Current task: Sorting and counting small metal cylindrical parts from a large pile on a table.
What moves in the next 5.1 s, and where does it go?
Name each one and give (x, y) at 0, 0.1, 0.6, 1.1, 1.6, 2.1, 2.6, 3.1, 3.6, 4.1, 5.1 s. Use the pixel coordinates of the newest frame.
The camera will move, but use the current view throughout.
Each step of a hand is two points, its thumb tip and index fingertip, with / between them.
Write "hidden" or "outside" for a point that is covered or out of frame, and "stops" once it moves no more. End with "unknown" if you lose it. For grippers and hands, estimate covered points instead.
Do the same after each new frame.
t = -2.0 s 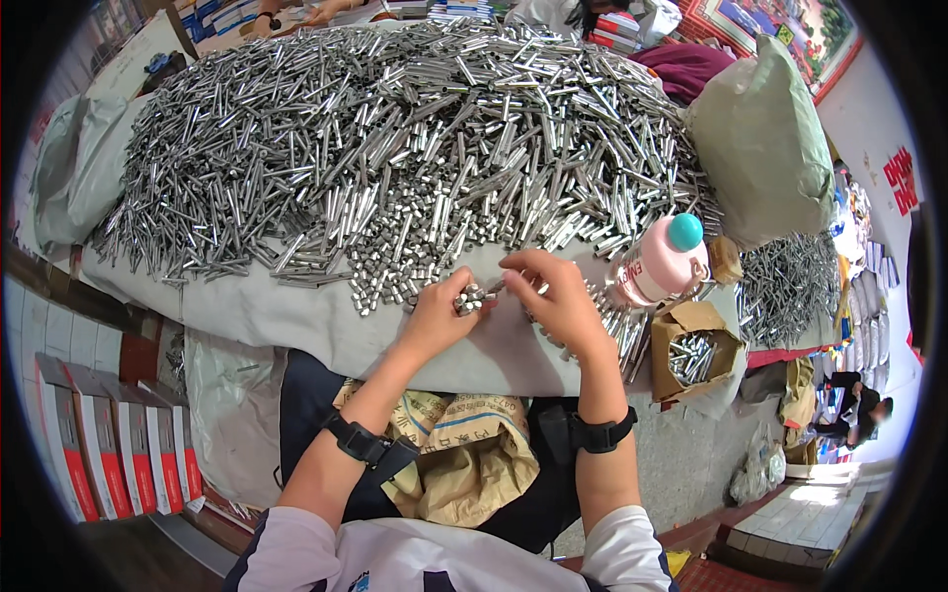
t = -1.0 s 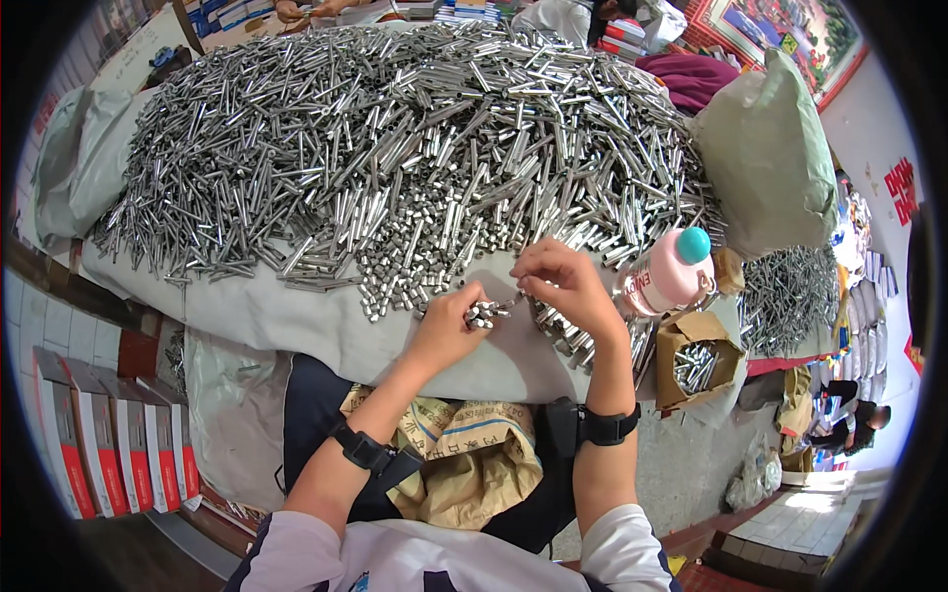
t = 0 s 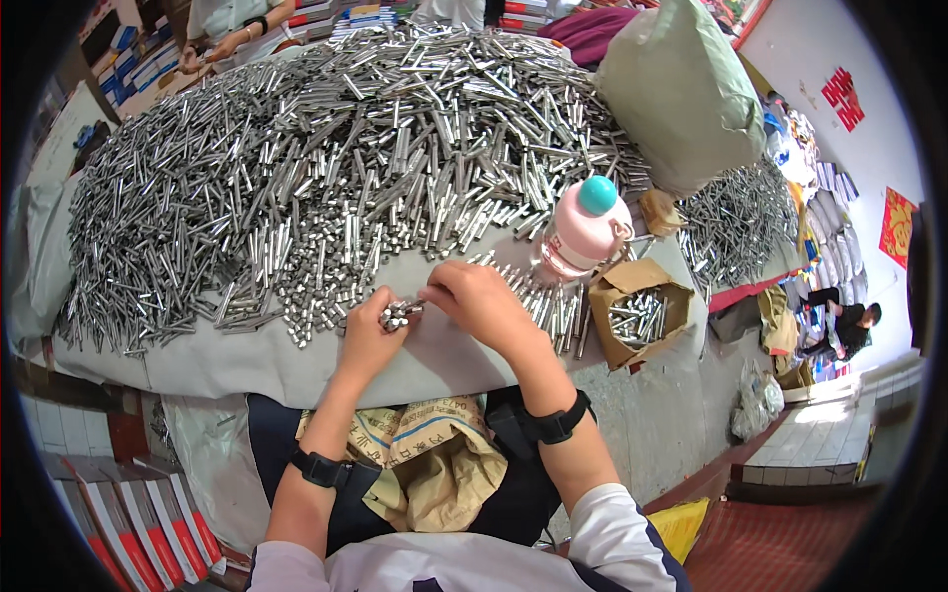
bundle of metal tubes: (397, 314) (397, 313) (396, 312) (400, 313) (406, 312) stops
right hand: (428, 293)/(442, 291) (427, 290)/(444, 291) (428, 298)/(428, 290) (423, 291)/(430, 279) (432, 291)/(430, 274) (428, 291)/(416, 282) (410, 256)/(409, 249) (423, 246)/(417, 236) (441, 302)/(426, 283) (438, 300)/(429, 283) (443, 296)/(449, 289)

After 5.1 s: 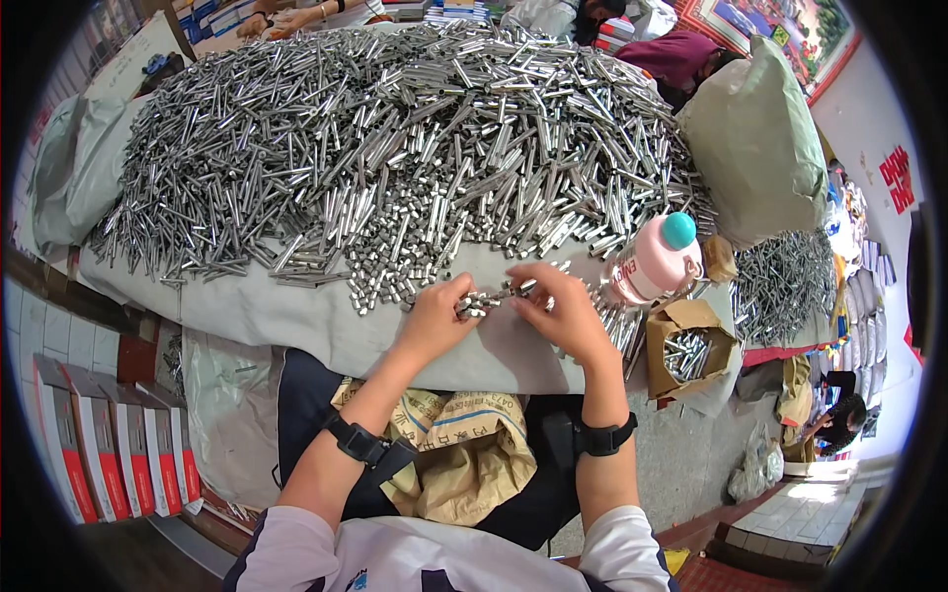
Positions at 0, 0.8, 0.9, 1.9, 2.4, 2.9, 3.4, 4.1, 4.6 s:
left hand: (483, 310)/(466, 299) (484, 308)/(465, 299) (484, 308)/(465, 300) (489, 303)/(468, 297) (490, 298)/(472, 289) (485, 299)/(473, 285) (467, 320)/(466, 285) (287, 359)/(289, 352) (304, 364)/(290, 349)
right hand: (517, 293)/(523, 288) (511, 295)/(518, 290) (510, 295)/(517, 292) (505, 284)/(516, 286) (598, 255)/(593, 261) (466, 312)/(495, 262) (450, 293)/(452, 282) (451, 291)/(454, 290) (459, 300)/(462, 298)

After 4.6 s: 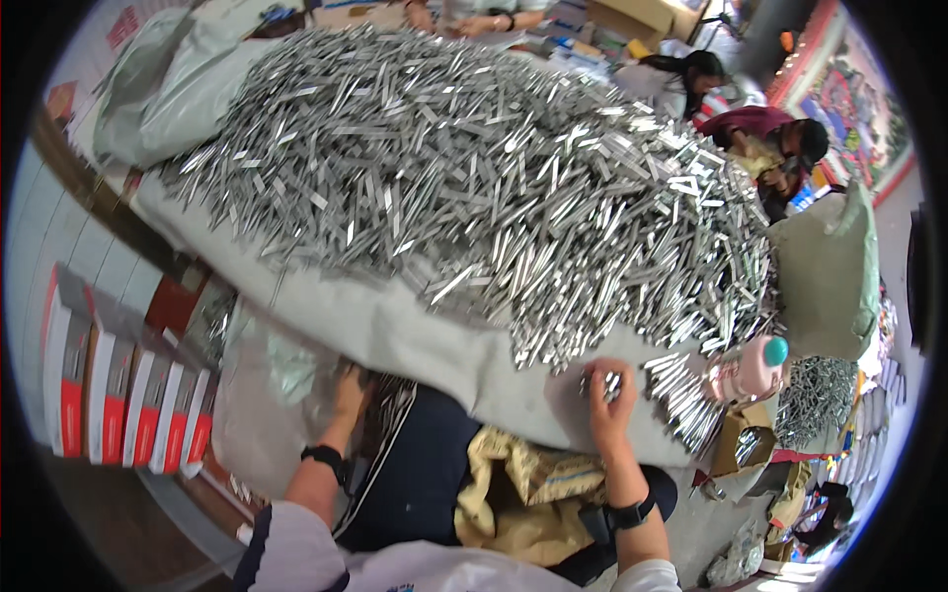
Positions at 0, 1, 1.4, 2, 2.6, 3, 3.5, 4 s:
bundle of metal tubes: (606, 385) (593, 399) hidden hidden hidden (572, 398) (570, 366) (582, 362)
single metal tube: hidden hidden hidden hidden hidden hidden (331, 373) (440, 325)
left hand: (372, 379)/(360, 359) (408, 344)/(403, 333) (453, 301)/(447, 292) (461, 296)/(455, 291) (449, 302)/(443, 300) (407, 328)/(402, 328) (320, 370)/(322, 364) (412, 335)/(415, 325)
right hand: (595, 372)/(599, 371) (578, 387)/(583, 381) (567, 391)/(575, 383) (558, 397)/(563, 389) (560, 393)/(566, 385) (552, 387)/(562, 375) (557, 362)/(566, 354) (570, 364)/(581, 351)

